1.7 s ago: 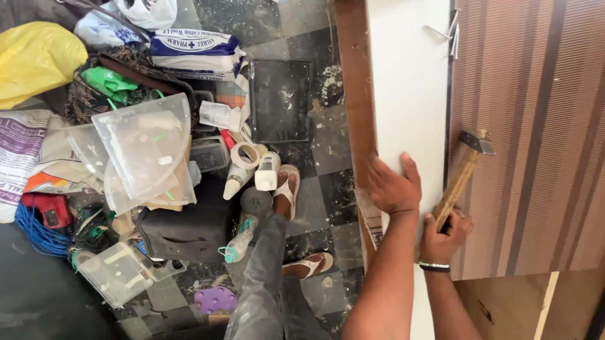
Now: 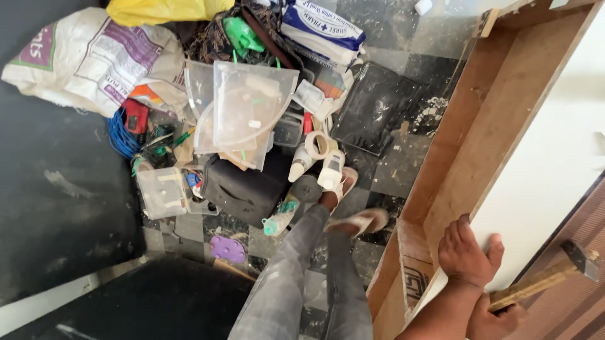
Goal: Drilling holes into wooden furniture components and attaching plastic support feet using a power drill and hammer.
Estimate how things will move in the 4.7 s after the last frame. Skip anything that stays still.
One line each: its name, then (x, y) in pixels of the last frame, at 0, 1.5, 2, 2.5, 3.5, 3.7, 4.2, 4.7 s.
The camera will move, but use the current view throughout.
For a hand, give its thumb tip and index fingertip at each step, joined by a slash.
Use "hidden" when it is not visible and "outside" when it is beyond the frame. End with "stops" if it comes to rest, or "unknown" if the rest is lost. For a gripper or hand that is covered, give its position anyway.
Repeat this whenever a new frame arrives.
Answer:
wooden-handled hammer: (541, 280) hidden hidden hidden (517, 144) (510, 153) (506, 155) (527, 166)
wooden cabinet with white edge and brown striped door: (520, 208) (491, 285) (476, 272) (482, 265) (559, 269) (565, 286) (588, 317) (562, 327)
left hand: (499, 235)/(468, 217) (497, 230)/(465, 215) (495, 228)/(462, 213) (496, 229)/(464, 214) (496, 228)/(466, 204) (496, 230)/(464, 207) (482, 239)/(444, 219) (494, 269)/(460, 247)
right hand: (491, 316)/(500, 319) (520, 187)/(518, 187) unknown

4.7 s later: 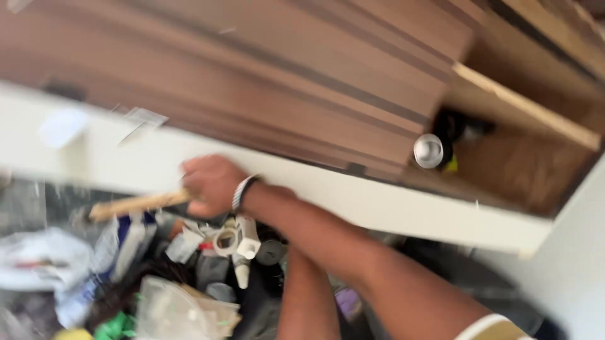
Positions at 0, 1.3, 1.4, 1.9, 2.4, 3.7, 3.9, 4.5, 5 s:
wooden-handled hammer: (140, 204) (440, 185) (442, 187) (450, 178) (466, 163) (240, 168) (240, 167) (241, 169) (249, 164)
wooden cabinet with white edge and brown striped door: (350, 104) (351, 185) (347, 187) (386, 172) (384, 126) (358, 91) (367, 83) (379, 78) (351, 81)
left hand: (288, 168)/(274, 187) (211, 167)/(208, 193) (203, 166)/(197, 193) (197, 188)/(186, 210) (251, 172)/(233, 196) (244, 189)/(241, 201) (244, 187)/(241, 198) (245, 186)/(238, 203) (260, 179)/(253, 190)
right hand: (194, 206)/(198, 192) (437, 193)/(443, 190) (437, 191)/(443, 185) (438, 178)/(434, 186) (449, 186)/(462, 176) (280, 179)/(267, 165) (279, 179)/(265, 165) (279, 179)/(265, 166) (282, 175)/(269, 162)

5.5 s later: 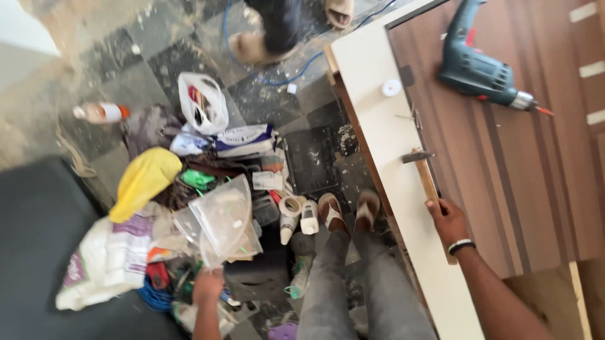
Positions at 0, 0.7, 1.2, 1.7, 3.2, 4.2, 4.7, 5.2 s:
red and silver drill bit: (544, 111) (544, 111) (544, 111) (553, 89) hidden hidden outside hidden
left hand: (224, 263)/(212, 266) (265, 286)/(260, 269) (224, 195)/(224, 190) (150, 80)/(155, 82) unknown
right hand: (426, 203)/(432, 206) (462, 137)/(466, 133) (487, 90)/(464, 110) (490, 70)/(479, 107) outside outside outside outside

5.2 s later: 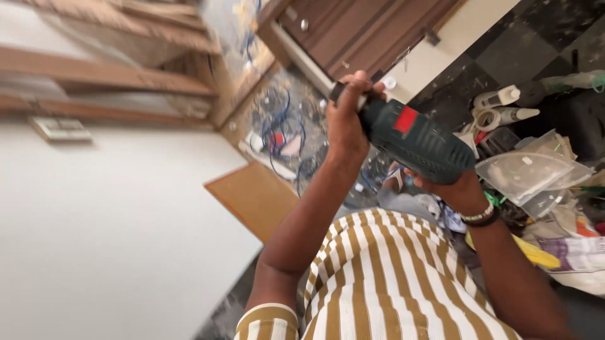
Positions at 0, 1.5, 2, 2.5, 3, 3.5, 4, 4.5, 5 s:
teal corded power drill: (411, 137) (362, 66) (383, 81) (400, 94) (366, 65) (370, 62) stops
red and silver drill bit: hidden (280, 57) (289, 92) (297, 124) (305, 153) (331, 193) (394, 184) (462, 173) (537, 162)
left hand: (359, 79)/(360, 86) (312, 84)/(310, 86) (298, 103)/(293, 102) (302, 95)/(299, 99) (305, 156)/(307, 161) (329, 202)/(331, 201) (368, 183)/(366, 180) (324, 181)/(320, 185) (466, 124)/(462, 122)
right hand: (417, 184)/(417, 158) (370, 85)/(377, 89) unknown

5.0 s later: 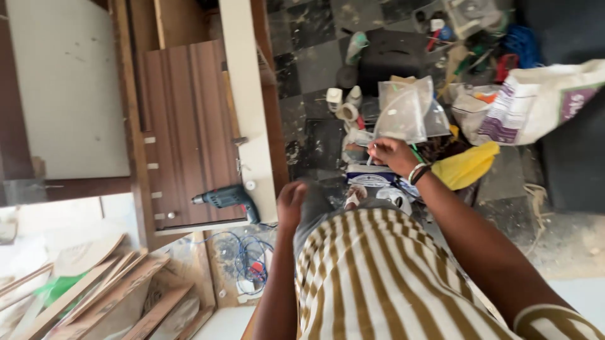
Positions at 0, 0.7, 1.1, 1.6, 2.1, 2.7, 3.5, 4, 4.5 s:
red and silver drill bit: (372, 153) (344, 61) outside outside outside outside (406, 9) (410, 16) (408, 19)
left hand: (304, 190)/(304, 186) (317, 64)/(321, 67) outside outside outside outside (436, 29)/(436, 29) (433, 34)/(435, 31) (420, 21)/(427, 15)
right hand: (374, 152)/(372, 151) (339, 56)/(341, 62) outside (406, 75)/(402, 76) outside outside (438, 3)/(433, 12) (438, 15)/(434, 22) (438, 17)/(433, 23)

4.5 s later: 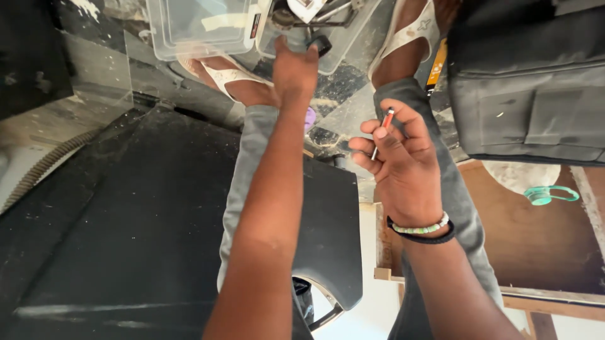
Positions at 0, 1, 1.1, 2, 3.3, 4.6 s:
red and silver drill bit: (385, 127) (363, 135) (359, 135) (336, 133) hidden hidden
small clear plastic tube with orange cap: hidden (257, 24) (256, 24) (283, 135) (190, 153) (293, 141)
left hand: (316, 50)/(284, 37) (265, 34)/(237, 18) (261, 32)/(235, 15) (278, 147)/(281, 136) (170, 152)/(176, 144) (281, 146)/(280, 134)
right hand: (384, 132)/(386, 107) (365, 132)/(366, 121) (361, 133)/(361, 123) (348, 132)/(344, 120) (307, 132)/(312, 124) (316, 145)/(323, 126)

